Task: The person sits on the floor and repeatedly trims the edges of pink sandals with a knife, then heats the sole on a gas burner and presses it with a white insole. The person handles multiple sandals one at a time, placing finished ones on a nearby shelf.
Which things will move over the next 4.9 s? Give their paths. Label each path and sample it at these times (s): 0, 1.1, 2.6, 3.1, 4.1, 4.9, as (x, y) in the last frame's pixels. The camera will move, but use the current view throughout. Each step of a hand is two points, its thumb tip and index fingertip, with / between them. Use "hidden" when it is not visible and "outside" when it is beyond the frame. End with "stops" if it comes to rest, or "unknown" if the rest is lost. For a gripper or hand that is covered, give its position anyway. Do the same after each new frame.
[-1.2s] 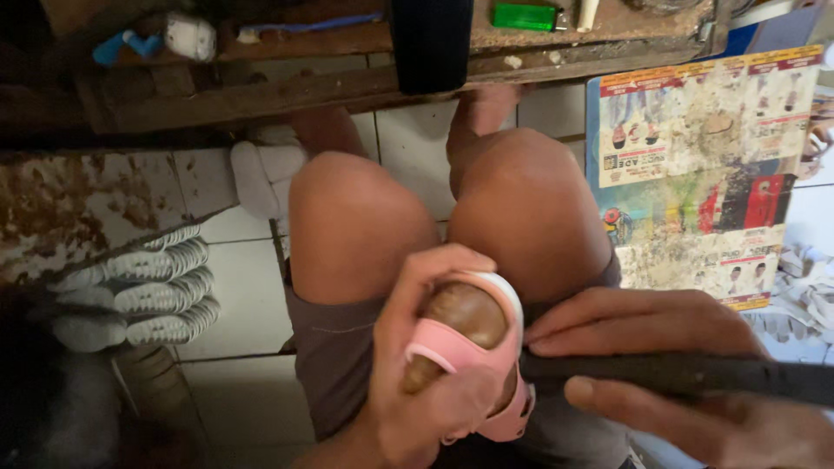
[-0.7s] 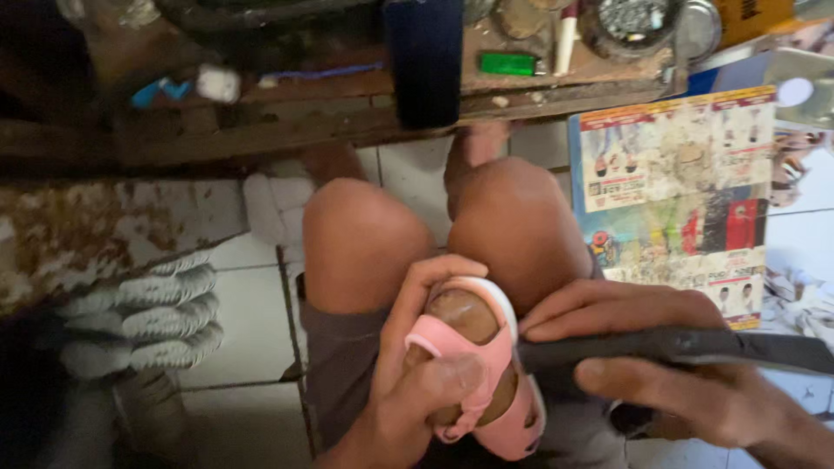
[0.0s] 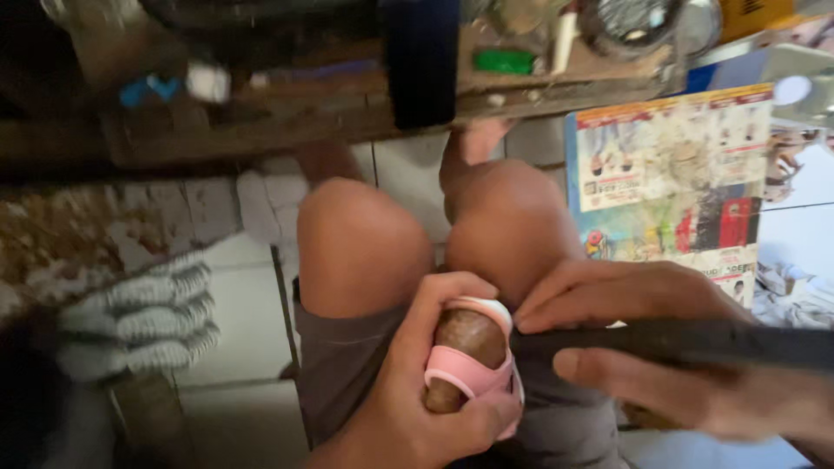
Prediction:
pink sandal with white sole on a wooden last: (472, 358) (598, 405) (658, 306) (618, 381) (580, 430) (593, 383)
black hammer: (678, 347) (633, 262) stops
left hand: (508, 415)/(491, 304) outside/(631, 337) (670, 357)/(681, 260) (666, 468)/(661, 281) outside/(617, 464) (643, 431)/(574, 343)
right hand: (584, 368)/(553, 341) (576, 466)/(668, 367) (649, 320)/(667, 223) (672, 405)/(594, 292) (580, 421)/(617, 401) (588, 394)/(639, 381)

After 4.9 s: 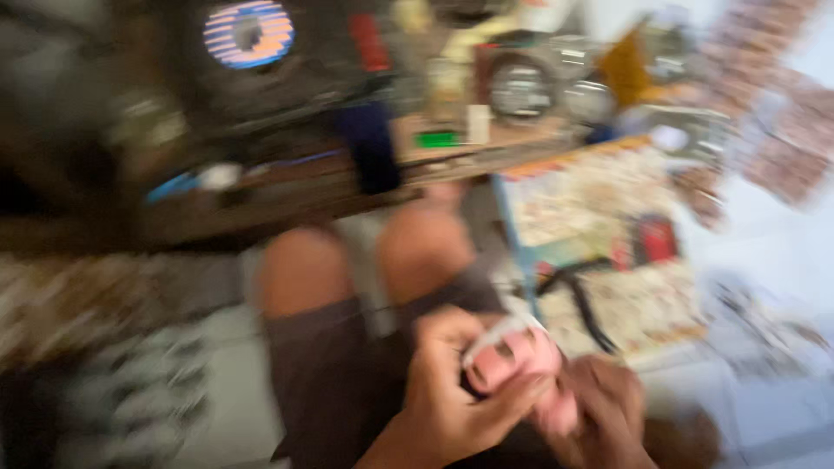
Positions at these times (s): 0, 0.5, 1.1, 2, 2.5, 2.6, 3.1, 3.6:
pink sandal with white sole on a wooden last: (519, 371) (657, 260) (658, 249) (525, 311) (445, 408) (362, 410) (252, 428) outside
left hand: (541, 388)/(475, 321) (497, 353)/(493, 310) (489, 329)/(493, 302) (557, 339)/(545, 284) (426, 446)/(463, 339) (336, 433)/(349, 333) outside outside
right hand: (536, 399)/(569, 376) (637, 273)/(687, 270) (678, 264)/(639, 258) (562, 321)/(569, 233) (470, 395)/(424, 338) (394, 382)/(355, 327) (258, 388)/(237, 351) outside

